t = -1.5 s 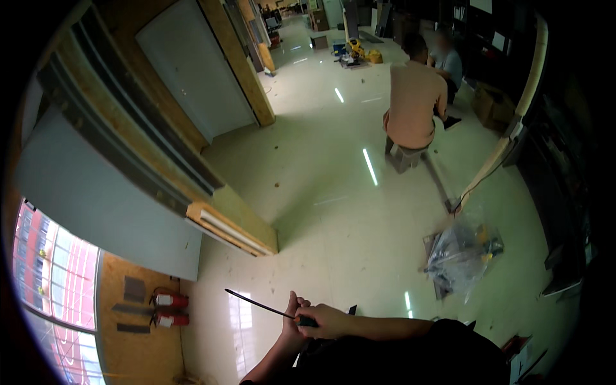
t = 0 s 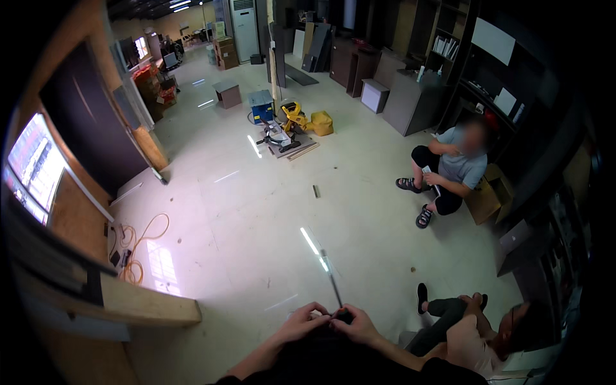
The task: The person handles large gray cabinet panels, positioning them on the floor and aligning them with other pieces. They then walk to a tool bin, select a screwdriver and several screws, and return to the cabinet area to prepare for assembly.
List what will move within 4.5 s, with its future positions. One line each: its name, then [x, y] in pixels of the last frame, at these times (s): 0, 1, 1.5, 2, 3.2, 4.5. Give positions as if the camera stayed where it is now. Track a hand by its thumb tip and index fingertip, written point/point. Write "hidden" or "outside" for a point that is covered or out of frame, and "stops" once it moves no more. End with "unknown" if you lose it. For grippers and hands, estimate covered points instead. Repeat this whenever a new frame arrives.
green-handled screwdriver: [338, 296] [348, 59] [364, 55] [358, 46] [344, 35] [347, 33]
red plastic connector screw: hidden [337, 62] [358, 56] [360, 46] [342, 35] [343, 33]
left hand: [327, 314]/[329, 319] [337, 64]/[338, 60] [357, 57]/[356, 57] [357, 45]/[357, 45] [334, 41]/[335, 41] [342, 37]/[343, 35]
right hand: [334, 320]/[335, 319] [340, 61]/[342, 64] [360, 55]/[360, 57] [361, 46]/[361, 48] [343, 34]/[343, 36] [344, 32]/[344, 33]

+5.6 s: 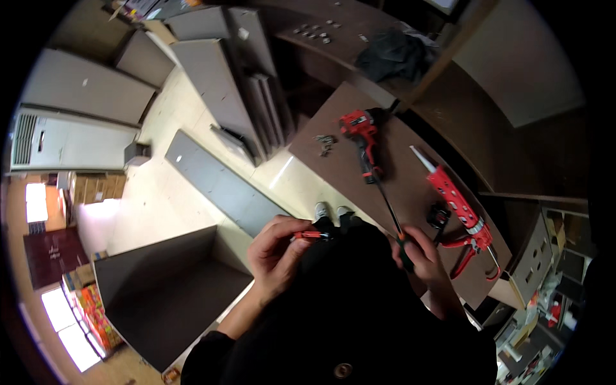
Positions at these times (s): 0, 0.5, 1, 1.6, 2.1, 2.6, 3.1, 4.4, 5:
green-handled screwdriver: [397, 224] [372, 272] [383, 267] [359, 261] [342, 259] [330, 239] [324, 228] [257, 287] [231, 287]
red plastic connector screw: [310, 235] [258, 242] [259, 238] [219, 212] hidden hidden hidden hidden hidden
left hand: [302, 241]/[301, 226] [236, 238]/[253, 226] [256, 244]/[266, 233] [198, 202]/[208, 195] [165, 182]/[187, 195] [164, 160]/[189, 179] [174, 174]/[197, 188] [212, 309]/[214, 305] [213, 307]/[212, 303]
right hand: [403, 246]/[394, 229] [398, 287]/[386, 263] [416, 272]/[387, 280] [395, 268]/[358, 287] [378, 261]/[344, 286] [361, 257]/[333, 258] [352, 251]/[350, 222] [282, 274]/[282, 262] [250, 282]/[237, 270]

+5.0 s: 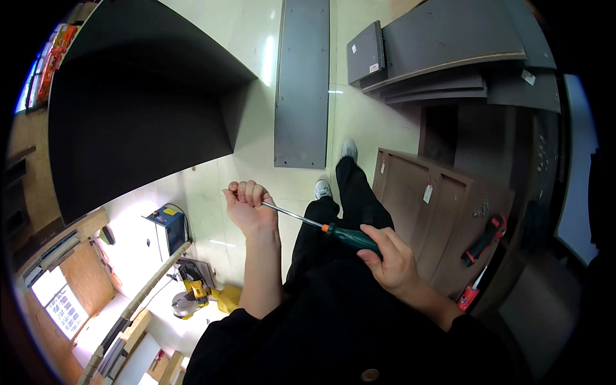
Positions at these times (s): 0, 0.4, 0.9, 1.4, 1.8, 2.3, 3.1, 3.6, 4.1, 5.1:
green-handled screwdriver: [320, 225] [302, 129] [313, 112] [282, 36] outside outside outside outside outside outside
left hand: [222, 188]/[234, 188] [192, 160]/[204, 156] [204, 61]/[217, 52] outside unknown
right hand: [360, 254]/[365, 229] [342, 150]/[343, 114] [360, 107]/[351, 127] [337, 23]/[319, 40] outside/[287, 12] outside/[282, 9] outside outside outside outside

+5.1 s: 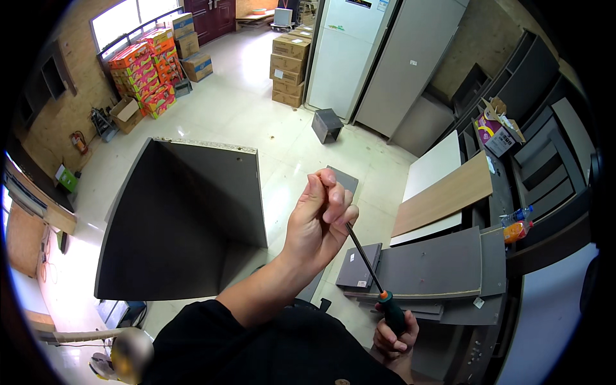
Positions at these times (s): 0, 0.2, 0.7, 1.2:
green-handled screwdriver: [377, 284] [376, 279] [381, 285] [353, 282]
red plastic connector screw: hidden hidden [350, 202] [321, 211]
left hand: [308, 173]/[327, 183] [311, 174]/[329, 180] [328, 185]/[353, 189] [305, 210]/[320, 201]
right hand: [417, 314]/[385, 304] [383, 324]/[396, 300] [405, 310]/[379, 305] [349, 305]/[354, 297]

